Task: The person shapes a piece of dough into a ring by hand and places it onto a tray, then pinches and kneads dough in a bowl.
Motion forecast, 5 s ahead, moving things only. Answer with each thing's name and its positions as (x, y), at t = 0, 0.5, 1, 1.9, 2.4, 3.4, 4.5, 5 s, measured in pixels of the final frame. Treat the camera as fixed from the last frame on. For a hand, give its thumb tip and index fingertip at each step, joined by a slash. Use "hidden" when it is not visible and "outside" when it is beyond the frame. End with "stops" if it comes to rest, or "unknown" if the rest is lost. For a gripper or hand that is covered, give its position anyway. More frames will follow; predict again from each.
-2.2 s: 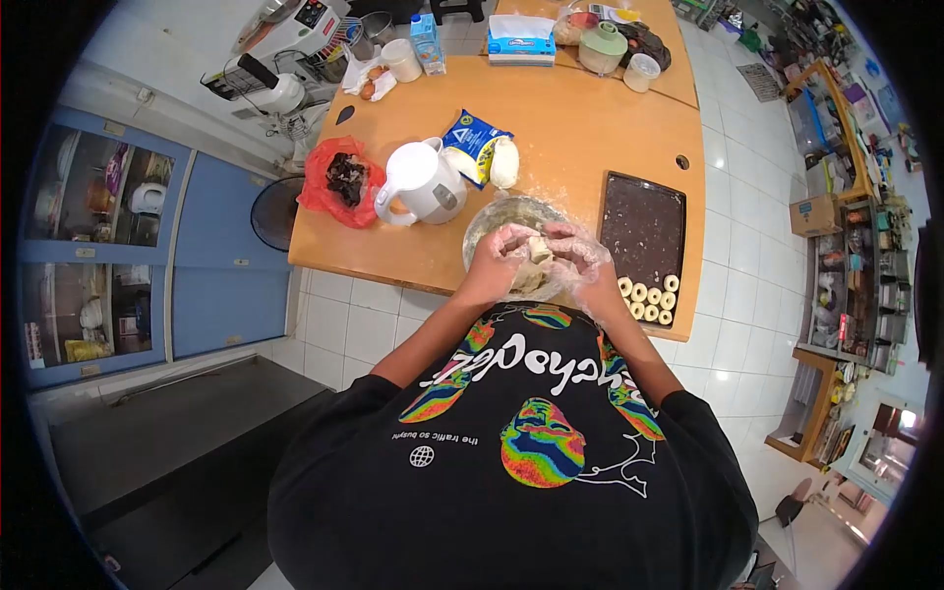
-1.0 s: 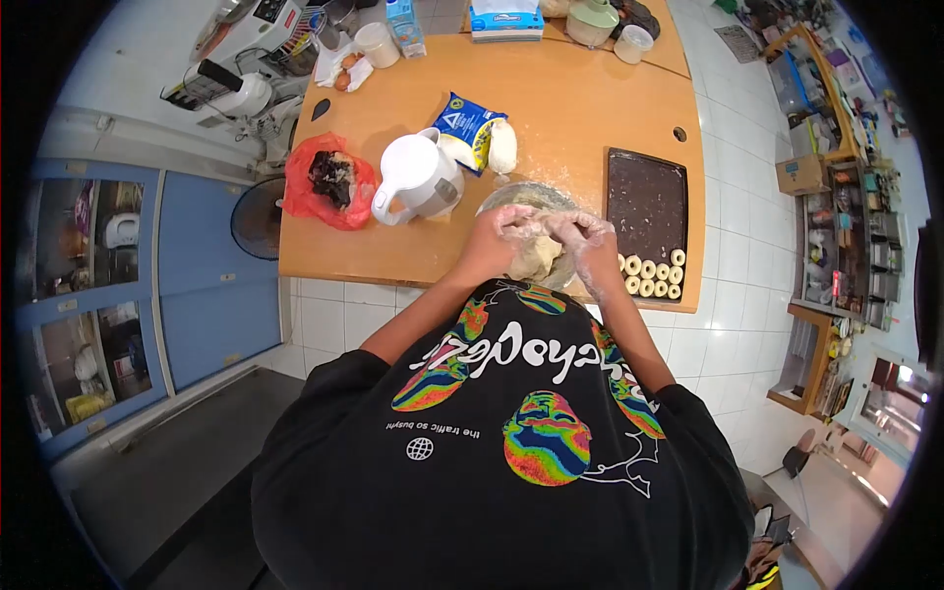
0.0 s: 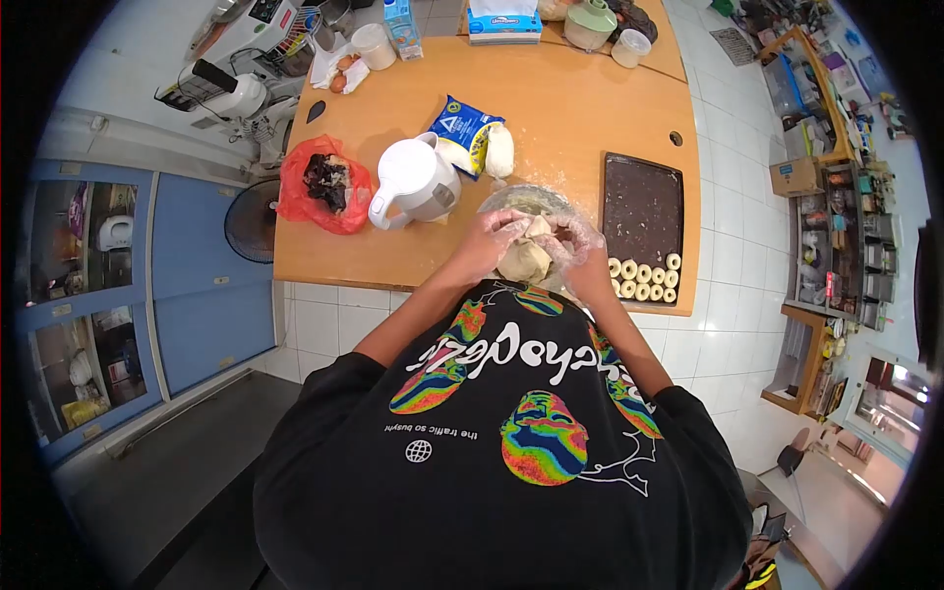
left hand: (527, 225)/(531, 216) (535, 229)/(538, 220) (534, 242)/(541, 218) (535, 233)/(538, 213) (535, 235)/(531, 205) (520, 233)/(529, 224) (532, 251)/(538, 234) (535, 243)/(537, 229)
right hand: (540, 242)/(546, 222) (550, 242)/(558, 206) (559, 236)/(560, 231) (557, 224)/(552, 223) (554, 228)/(555, 221) (548, 247)/(549, 229) (555, 248)/(564, 202) (563, 243)/(562, 228)

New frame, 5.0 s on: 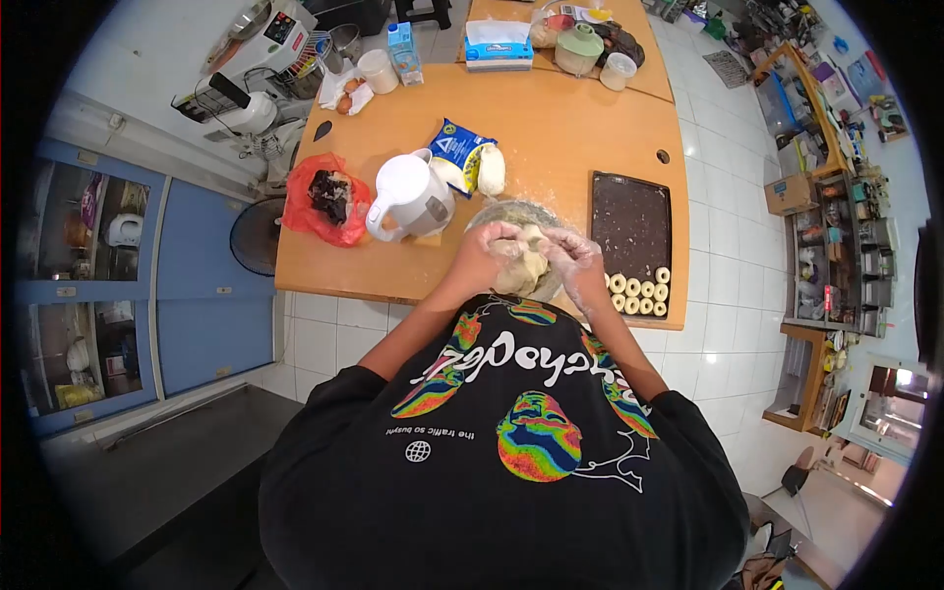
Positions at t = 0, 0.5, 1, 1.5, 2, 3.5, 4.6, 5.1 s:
small piece of pale dough: (533, 236) (547, 236) (541, 233) (542, 248) (566, 231) (559, 228) (555, 237) (571, 239)
left hand: (518, 248)/(520, 234) (537, 245)/(539, 227) (524, 248)/(533, 230) (528, 254)/(528, 240) (560, 233)/(557, 216) (543, 234)/(548, 216) (548, 236)/(550, 229) (559, 248)/(557, 230)
right hand: (543, 245)/(543, 232) (551, 244)/(554, 225) (546, 237)/(548, 202) (560, 253)/(556, 242) (578, 236)/(590, 197) (574, 241)/(575, 212) (596, 222)/(591, 207) (584, 230)/(580, 226)

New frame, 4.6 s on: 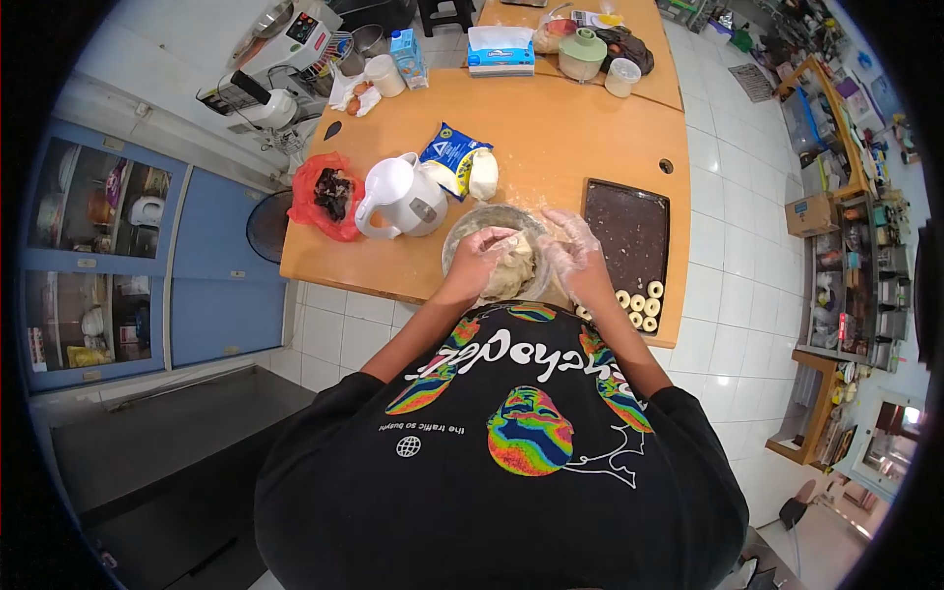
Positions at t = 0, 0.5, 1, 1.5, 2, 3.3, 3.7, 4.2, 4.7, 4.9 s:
small piece of pale dough: (521, 242) (536, 245) (527, 244) (526, 246) (532, 244) (505, 244) (510, 241) (496, 253) (491, 248) (487, 245)
left hand: (513, 240)/(517, 234) (524, 253)/(525, 236) (515, 243)/(519, 225) (518, 244)/(527, 230) (512, 235)/(529, 226) (489, 237)/(499, 235) (470, 228)/(495, 234) (486, 251)/(496, 244) (472, 252)/(490, 247) (478, 257)/(487, 235)
right hand: (554, 228)/(552, 212) (547, 236)/(545, 232) (535, 252)/(537, 229) (537, 254)/(539, 236) (536, 247)/(539, 231) (508, 250)/(514, 233) (512, 246)/(516, 232) (503, 256)/(504, 240) (499, 251)/(505, 244) (498, 245)/(504, 244)

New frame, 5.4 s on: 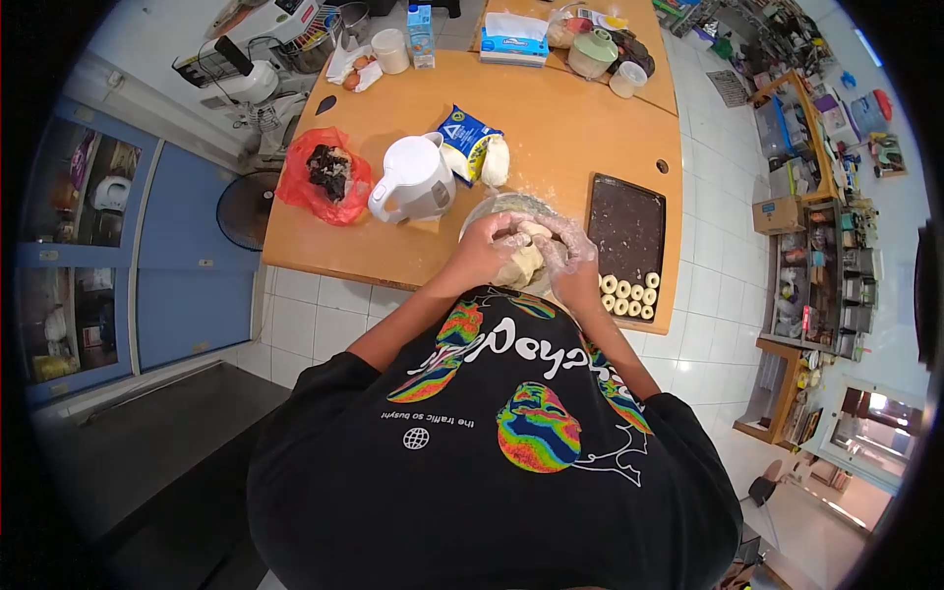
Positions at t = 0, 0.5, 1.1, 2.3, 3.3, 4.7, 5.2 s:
small piece of pale dough: (535, 232) (523, 228) (526, 215) (534, 224) (517, 221) (522, 218) (528, 223)
left hand: (526, 238)/(530, 219) (520, 227)/(527, 212) (512, 223)/(517, 213) (521, 234)/(519, 222) (512, 215)/(504, 187) (512, 220)/(515, 208) (517, 235)/(517, 215)
right hand: (538, 237)/(542, 220) (542, 233)/(544, 223) (534, 234)/(539, 228) (555, 213)/(548, 211) (531, 227)/(536, 205) (530, 225)/(533, 205) (541, 222)/(535, 222)

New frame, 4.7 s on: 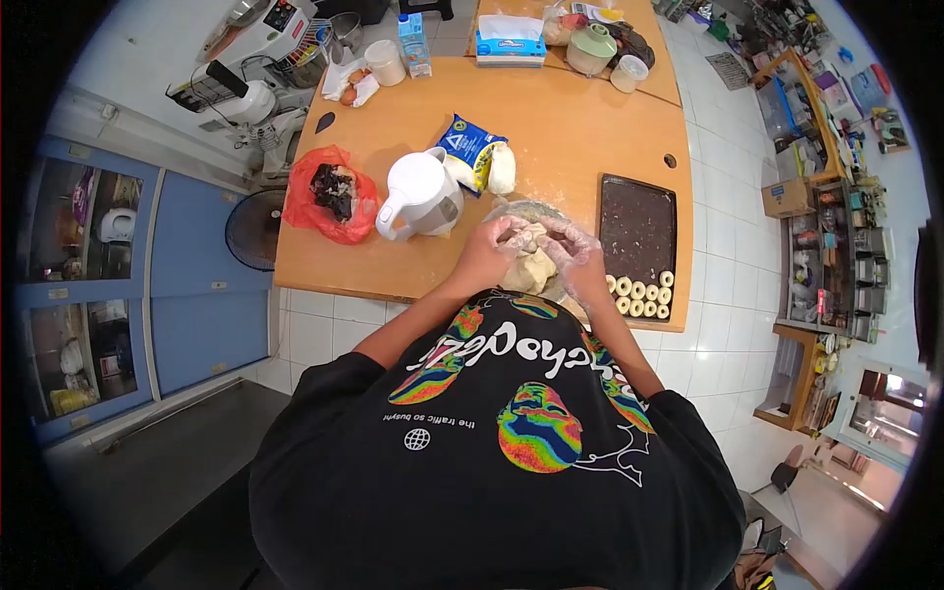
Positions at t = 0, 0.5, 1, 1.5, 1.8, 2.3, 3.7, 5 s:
small piece of pale dough: (533, 233) (539, 238) (533, 234) (545, 243) (549, 245) (547, 245) (544, 242) (548, 251)
left hand: (522, 236)/(524, 223) (529, 250)/(527, 229) (526, 235)/(526, 224) (528, 251)/(529, 240) (535, 253)/(541, 232) (530, 243)/(532, 236) (538, 248)/(536, 237) (531, 257)/(532, 244)
right hand: (541, 240)/(543, 219) (551, 236)/(545, 236) (549, 243)/(551, 225) (555, 243)/(558, 232) (555, 241)/(557, 231) (549, 251)/(550, 240) (555, 240)/(551, 233) (558, 238)/(556, 236)

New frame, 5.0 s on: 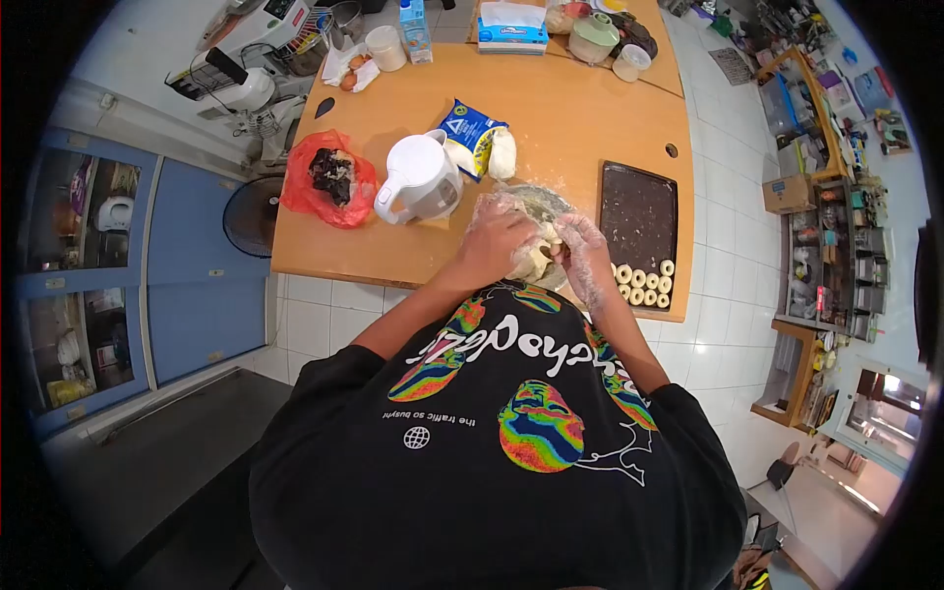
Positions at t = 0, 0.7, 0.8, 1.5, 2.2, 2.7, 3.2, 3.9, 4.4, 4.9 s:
left hand: (531, 239)/(532, 225) (530, 241)/(534, 230) (526, 242)/(534, 231) (534, 234)/(534, 221) (537, 239)/(529, 216) (533, 231)/(529, 211) (533, 235)/(529, 220) (533, 232)/(535, 211) (529, 224)/(520, 182) (536, 239)/(536, 217)

